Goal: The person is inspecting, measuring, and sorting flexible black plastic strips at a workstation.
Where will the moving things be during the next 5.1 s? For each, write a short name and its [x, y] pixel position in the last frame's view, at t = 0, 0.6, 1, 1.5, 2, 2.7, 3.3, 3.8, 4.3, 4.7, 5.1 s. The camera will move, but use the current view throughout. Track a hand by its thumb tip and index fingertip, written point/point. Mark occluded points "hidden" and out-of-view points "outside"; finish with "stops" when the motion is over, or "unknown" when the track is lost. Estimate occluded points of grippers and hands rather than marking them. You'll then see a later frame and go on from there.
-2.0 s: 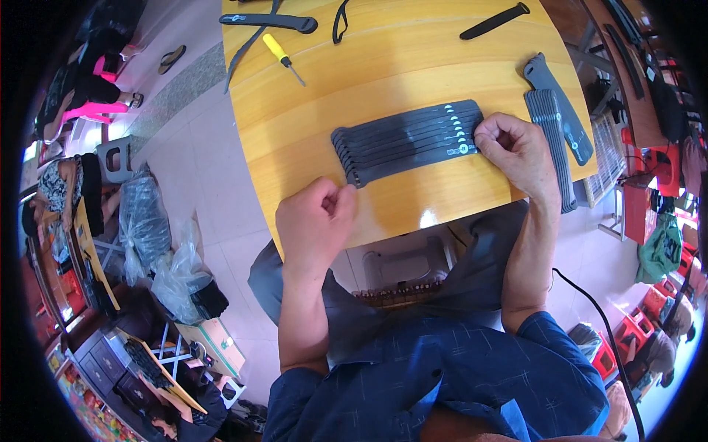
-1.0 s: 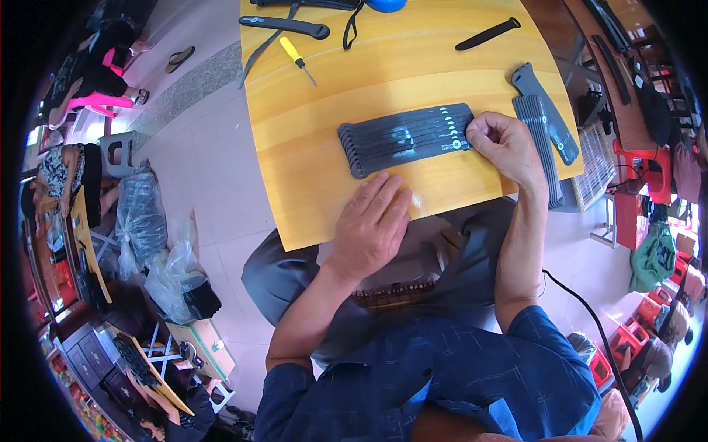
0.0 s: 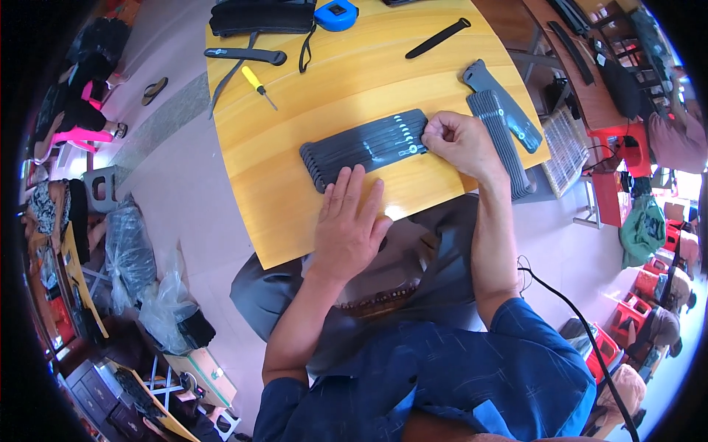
single black plastic strip: [438, 39] [438, 39] [438, 39] [438, 39] [438, 39] [438, 39] [443, 33] [417, 174] [366, 233] [375, 187] [378, 168]
left hand: [386, 220]/[380, 182] [391, 216]/[381, 177] [398, 210]/[378, 163] [378, 213]/[345, 170] [378, 217]/[344, 173] [394, 141]/[378, 106] [404, 55]/[393, 52] [392, 229]/[391, 220] [327, 225]/[328, 218] [317, 206]/[320, 214] [320, 197]/[322, 210]
right hand: [428, 137]/[434, 140] [389, 181]/[386, 145] [391, 195]/[388, 142] [377, 190]/[384, 136] [365, 203]/[367, 144] [385, 195]/[406, 134] [405, 180]/[430, 134] [427, 153]/[404, 143] [378, 237]/[375, 224] [423, 171]/[426, 173] [428, 145]/[429, 148]

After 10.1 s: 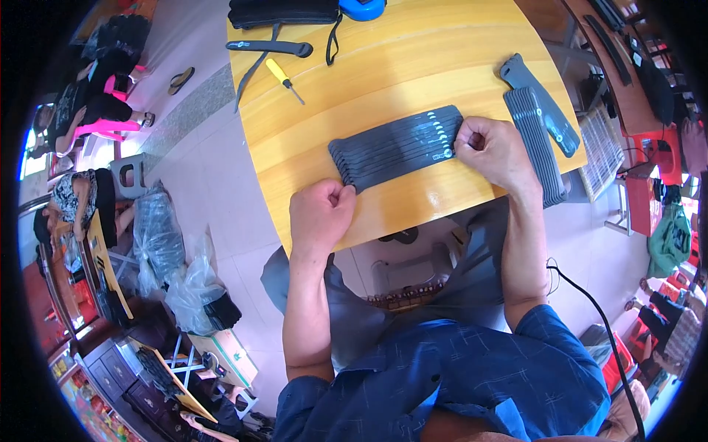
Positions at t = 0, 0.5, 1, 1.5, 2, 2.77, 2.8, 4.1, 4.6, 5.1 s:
blue tape measure: [362, 7] [362, 7] [362, 7] [362, 7] [362, 7] [362, 7] [362, 7] [365, 3] [399, 47] [376, 224]
left hand: [348, 189]/[342, 200] [349, 185]/[343, 196] [371, 200]/[360, 166] [395, 206]/[373, 161] [401, 207]/[372, 159] [395, 218]/[371, 165] [394, 219]/[370, 166] [379, 22]/outside [417, 70]/[375, 11] [401, 240]/[362, 170]
right hand: [464, 145]/[468, 147] [461, 142]/[466, 139] [401, 190]/[404, 143] [419, 195]/[422, 140] [428, 190]/[447, 135] [374, 127]/[396, 77] [377, 125]/[399, 76] [463, 88]/[468, 62] [456, 81]/[440, 70] [385, 174]/[383, 180]

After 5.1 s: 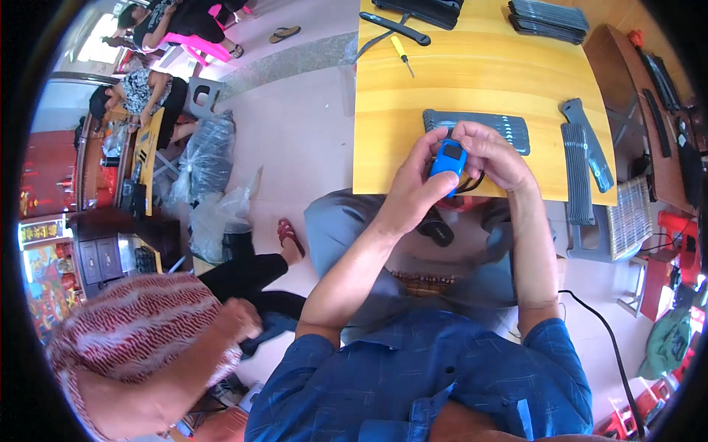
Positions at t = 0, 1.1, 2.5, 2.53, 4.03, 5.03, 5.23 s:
fanned sheet of black plastic strips: [479, 126] [479, 126] [479, 126] [479, 126] [479, 126] [479, 126] [465, 131]
blue tape measure: [448, 164] [425, 221] [429, 213] [429, 212] [427, 209] [394, 95] [383, 95]
left hand: [463, 181]/[445, 131] [424, 216]/[441, 202] [443, 218]/[440, 199] [442, 218]/[440, 199] [441, 220]/[435, 191] [412, 106]/[391, 87] [418, 125]/[393, 138]
right hand: [463, 135]/[457, 144] [449, 110]/[448, 106] [448, 113]/[446, 109] [448, 113]/[446, 109] [455, 108]/[449, 101] [508, 94]/[508, 89] [507, 99]/[505, 95]

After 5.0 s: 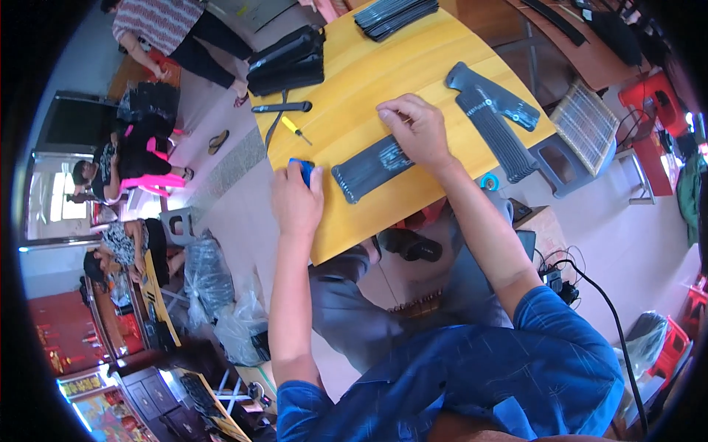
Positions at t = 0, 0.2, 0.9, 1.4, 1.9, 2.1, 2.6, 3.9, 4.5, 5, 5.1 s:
fanned sheet of black plastic strips: [376, 166] [375, 164] [372, 164] [385, 149] [415, 136] [433, 83] [375, 198] [359, 229] [368, 217] [381, 211] [380, 210]
left hand: [322, 171]/[299, 164] [337, 182]/[327, 202] [342, 175]/[336, 197] [338, 142]/[335, 169] [386, 128]/[359, 168] [363, 105]/[324, 173] [311, 256]/[316, 276] [290, 272]/[300, 260] [298, 260]/[310, 252] [319, 259]/[325, 258] [325, 259]/[328, 256]
right hand: [383, 112]/[382, 108] [385, 117]/[383, 115] [381, 134]/[379, 134] [403, 99]/[402, 98] [468, 105]/[464, 101] [485, 115]/[479, 109] [437, 177]/[418, 166] [408, 251]/[403, 237] [413, 238]/[410, 225] [422, 227]/[418, 214] [424, 226]/[420, 213]

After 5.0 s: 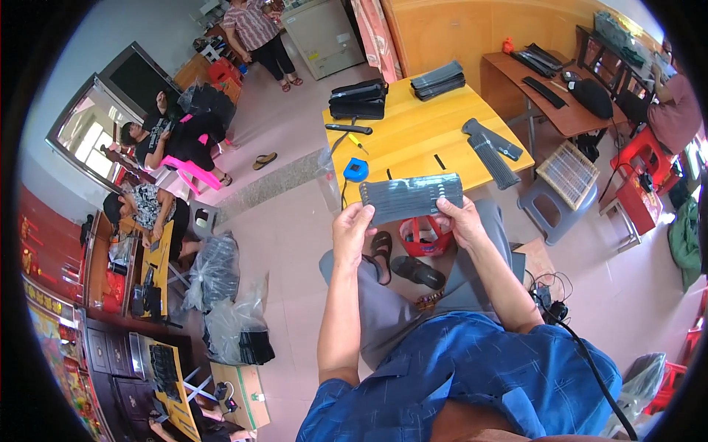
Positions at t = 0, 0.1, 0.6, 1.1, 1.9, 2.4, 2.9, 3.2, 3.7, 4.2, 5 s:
fanned sheet of black plastic strips: [412, 196] [410, 197] [433, 171] [423, 120] stops
fanned sheet of black plastic strips: [493, 160] [493, 160] [493, 160] [493, 160] [493, 160] [493, 160] [471, 147] [399, 131] [422, 196] [439, 208] [429, 208]
left hand: [367, 206]/[370, 210] [369, 211]/[370, 214] [355, 254]/[356, 251] [352, 264]/[353, 261] [363, 260]/[361, 255] [471, 197]/[472, 208] [457, 170]/[454, 181] [371, 161]/[369, 171] [389, 231]/[381, 238] [389, 218]/[390, 237] [384, 226]/[388, 233]
right hand: [439, 200]/[437, 195] [440, 200]/[438, 196] [455, 162]/[452, 166] [462, 118]/[473, 112] [484, 157]/[493, 154] [487, 144]/[493, 133] [484, 145]/[491, 133] [484, 145]/[490, 132] [478, 150]/[466, 151] [481, 187]/[474, 188] [466, 191]/[460, 191]

